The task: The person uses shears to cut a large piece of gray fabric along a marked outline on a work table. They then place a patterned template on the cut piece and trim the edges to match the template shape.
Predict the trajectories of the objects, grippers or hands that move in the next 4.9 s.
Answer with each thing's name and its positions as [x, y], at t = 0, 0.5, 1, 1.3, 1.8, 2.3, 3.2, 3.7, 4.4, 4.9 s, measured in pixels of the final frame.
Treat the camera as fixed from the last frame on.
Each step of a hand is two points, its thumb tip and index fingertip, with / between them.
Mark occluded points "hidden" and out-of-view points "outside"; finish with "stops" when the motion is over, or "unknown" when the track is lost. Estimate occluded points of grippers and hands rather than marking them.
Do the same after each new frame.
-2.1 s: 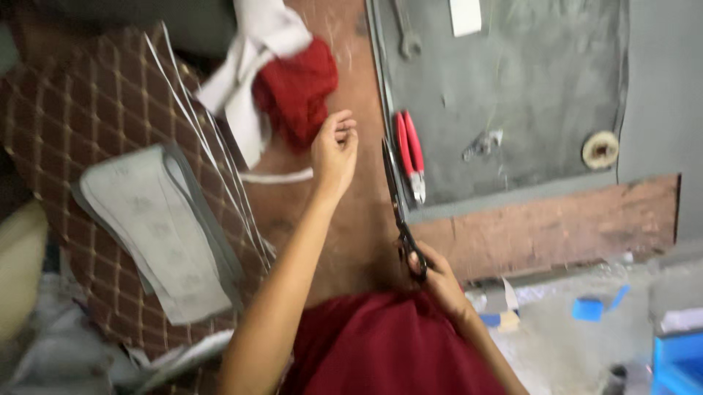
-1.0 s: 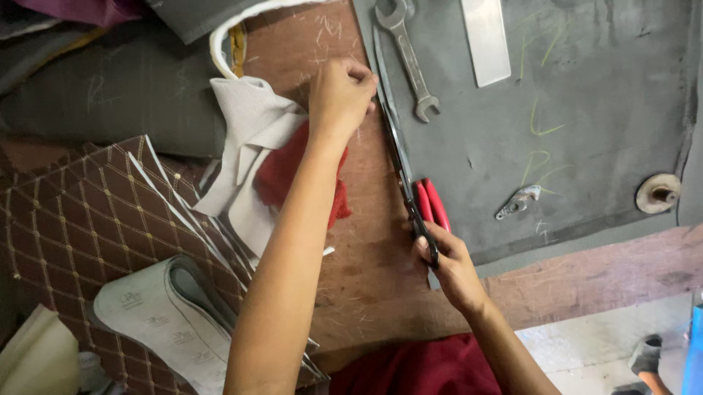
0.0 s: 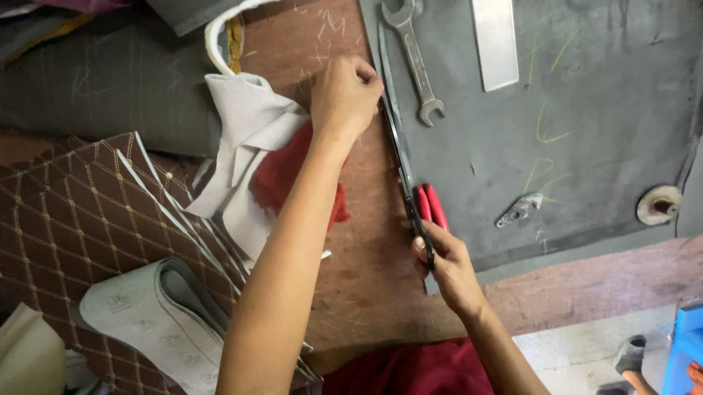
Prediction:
black-handled shears: [404, 184] [402, 185] [399, 179] [399, 179] [398, 175] [397, 169] [395, 157] [391, 151] [370, 128] [358, 124]
gray fabric strip with white backing: hidden [367, 3] [367, 4] [367, 5] outside outside outside outside outside outside
left hand: [376, 79]/[376, 84] [370, 75]/[370, 82] [368, 73]/[370, 79] [370, 73]/[370, 82] [369, 72]/[369, 80] [369, 72]/[369, 79] [371, 63]/[370, 73] [372, 63]/[370, 69] [362, 61]/[354, 69] [339, 48]/[328, 53]
right hand: [415, 239]/[403, 224] [413, 243]/[404, 230] [411, 238]/[400, 223] [410, 239]/[400, 224] [408, 230]/[396, 217] [406, 223]/[395, 209] [398, 209]/[390, 195] [393, 200]/[387, 187] [367, 184]/[359, 181] [347, 174]/[343, 164]

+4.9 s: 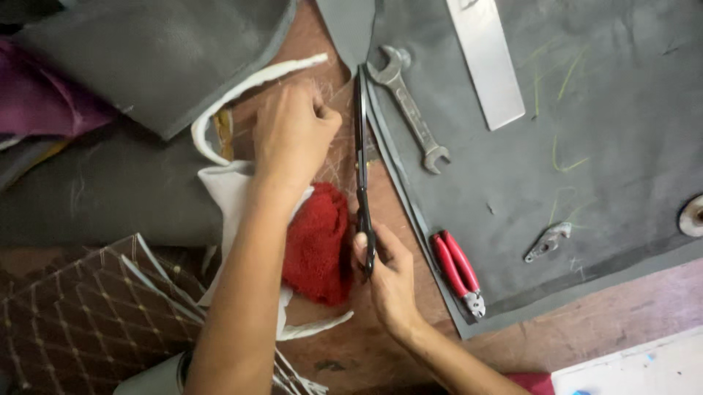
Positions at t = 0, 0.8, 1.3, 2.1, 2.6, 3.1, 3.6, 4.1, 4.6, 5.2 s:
black-handled shears: [361, 181] [347, 161] [343, 152] [370, 124] [374, 117] [396, 97] [390, 68] [388, 39] [381, 14] outside
gray fabric strip with white backing: [348, 27] outside outside outside outside outside outside outside outside outside
left hand: [329, 109]/[320, 116] [323, 105]/[312, 108] [317, 106]/[304, 109] [313, 109]/[301, 114] [313, 114]/[302, 122] [313, 120]/[304, 126] [322, 133]/[313, 135] [326, 136]/[320, 140] [320, 138]/[312, 140] [297, 135]/[288, 135]
right hand: [358, 238]/[352, 222] [341, 215]/[326, 203] [333, 206]/[319, 195] [367, 190]/[352, 183] [377, 175]/[361, 179] [406, 147]/[391, 151] [400, 120]/[384, 130] [394, 93]/[377, 99] [382, 72]/[371, 77] [370, 34]/[359, 52]

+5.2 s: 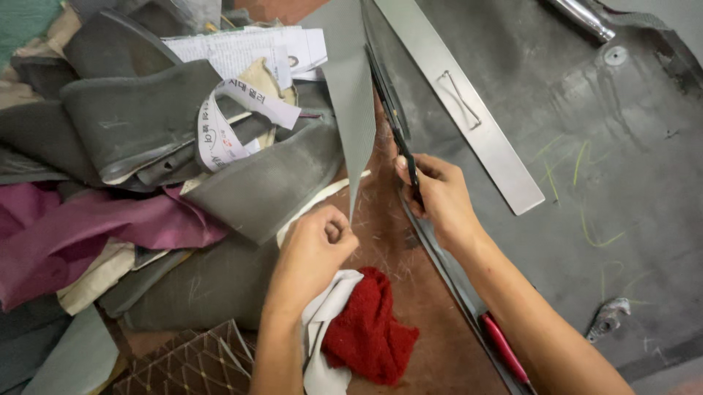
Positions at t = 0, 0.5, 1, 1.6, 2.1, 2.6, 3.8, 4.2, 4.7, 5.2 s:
black-handled shears: [393, 121] [388, 113] [376, 95] [365, 81] [349, 74] [343, 62] [322, 46] [325, 44] [344, 121] outside
gray fabric strip with white backing: [348, 90] [345, 91] [336, 96] [320, 93] [304, 93] [300, 91] [263, 68] [256, 58] [243, 91] [243, 91]
left hand: [350, 236]/[344, 236] [329, 233]/[325, 234] [297, 230]/[294, 228] [265, 224]/[260, 220] [233, 212]/[226, 208] [220, 203]/[211, 203] [143, 149]/[128, 146] [126, 134]/[106, 129] [114, 206]/[97, 205] outside
right hand: [400, 160]/[393, 170] [386, 144]/[382, 162] [375, 128]/[378, 158] [361, 109]/[360, 141] [335, 104]/[330, 126] [321, 93]/[314, 112] [297, 65]/[284, 77] [298, 61]/[287, 68] [341, 177]/[332, 180] outside

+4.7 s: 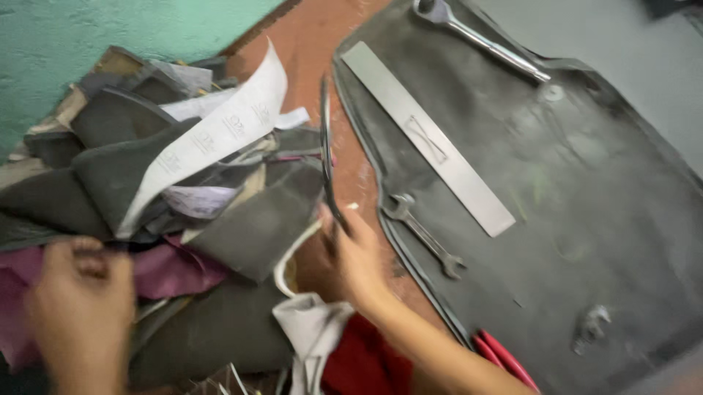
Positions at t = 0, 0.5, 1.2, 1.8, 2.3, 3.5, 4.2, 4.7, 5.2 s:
black-handled shears: [327, 165] outside outside outside outside stops
red-handled pliers: [503, 360] [503, 360] [493, 353] [474, 358] outside outside stops
open-ended wrench: [425, 236] [425, 236] [425, 236] [425, 236] [425, 236] [396, 232] [385, 278] stops
flat metal ruler with wire clip: [427, 139] [427, 139] [427, 139] [427, 139] [427, 139] [427, 139] [426, 133] [428, 307] outside
chrome ratchet wrench: [481, 41] [481, 41] [481, 41] [481, 41] [481, 41] [481, 41] [477, 33] [626, 52] [684, 64]
left hand: [118, 259]/[101, 260] outside [513, 344]/[475, 333] [479, 334]/[452, 352] outside [411, 243]/[379, 243] [440, 146]/[414, 146] [449, 344]/[435, 334] outside
right hand: [328, 215]/[320, 218] outside outside outside outside outside [502, 85]/[522, 55] [685, 85]/outside [665, 194]/[679, 168]

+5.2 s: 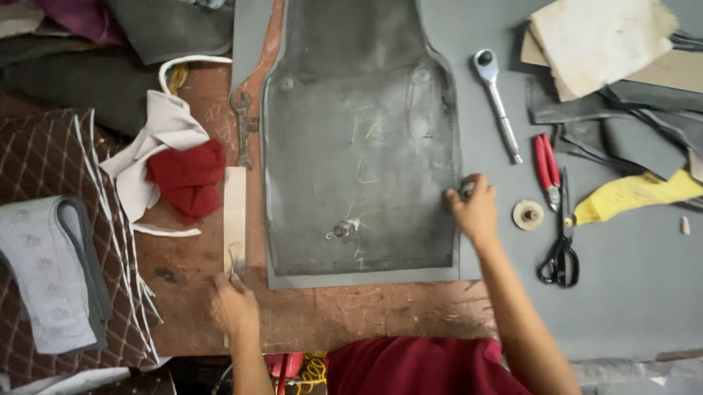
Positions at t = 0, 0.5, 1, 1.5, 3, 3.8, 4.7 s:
dark gray seat panel template with beige backing: [360, 121] [367, 137] [406, 160] [413, 197] [395, 160] [402, 144] [390, 142]
small metal bracket: [343, 229] [348, 252] hidden hidden hidden hidden hidden
left hand: [239, 275]/[227, 271] [292, 239]/[279, 229] [416, 268]/[415, 257] [405, 243]/[403, 214] [409, 73]/[406, 39] [405, 11]/outside [412, 22]/outside
right hand: [453, 193]/[470, 181] [451, 230]/[461, 222] [454, 243]/[459, 232] [446, 271]/[463, 257] [452, 249]/[456, 249] [452, 260]/[458, 262] [447, 241]/[455, 206]

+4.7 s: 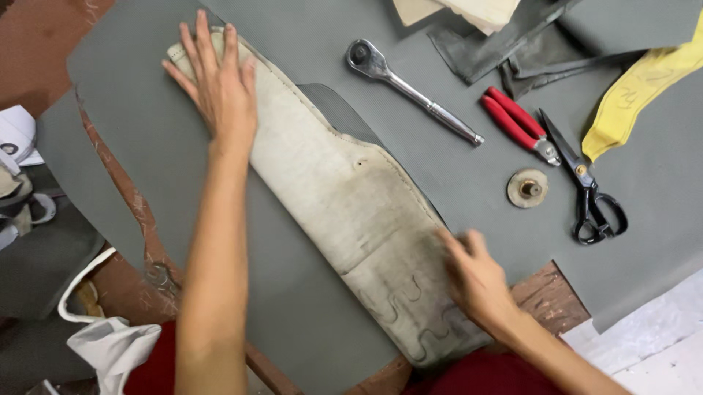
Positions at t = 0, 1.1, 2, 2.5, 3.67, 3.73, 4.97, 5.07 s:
dark gray seat panel template with beige backing: [330, 197] [329, 206] [332, 195] [341, 338] outside outside outside outside
left hand: [254, 59]/[231, 29] [277, 72]/[233, 24] [225, 39]/[206, 26] [165, 228]/[139, 203] unknown
right hand: [453, 271]/[439, 229] [371, 197]/[373, 156] [309, 126]/[317, 108] [239, 202]/[216, 164] unknown

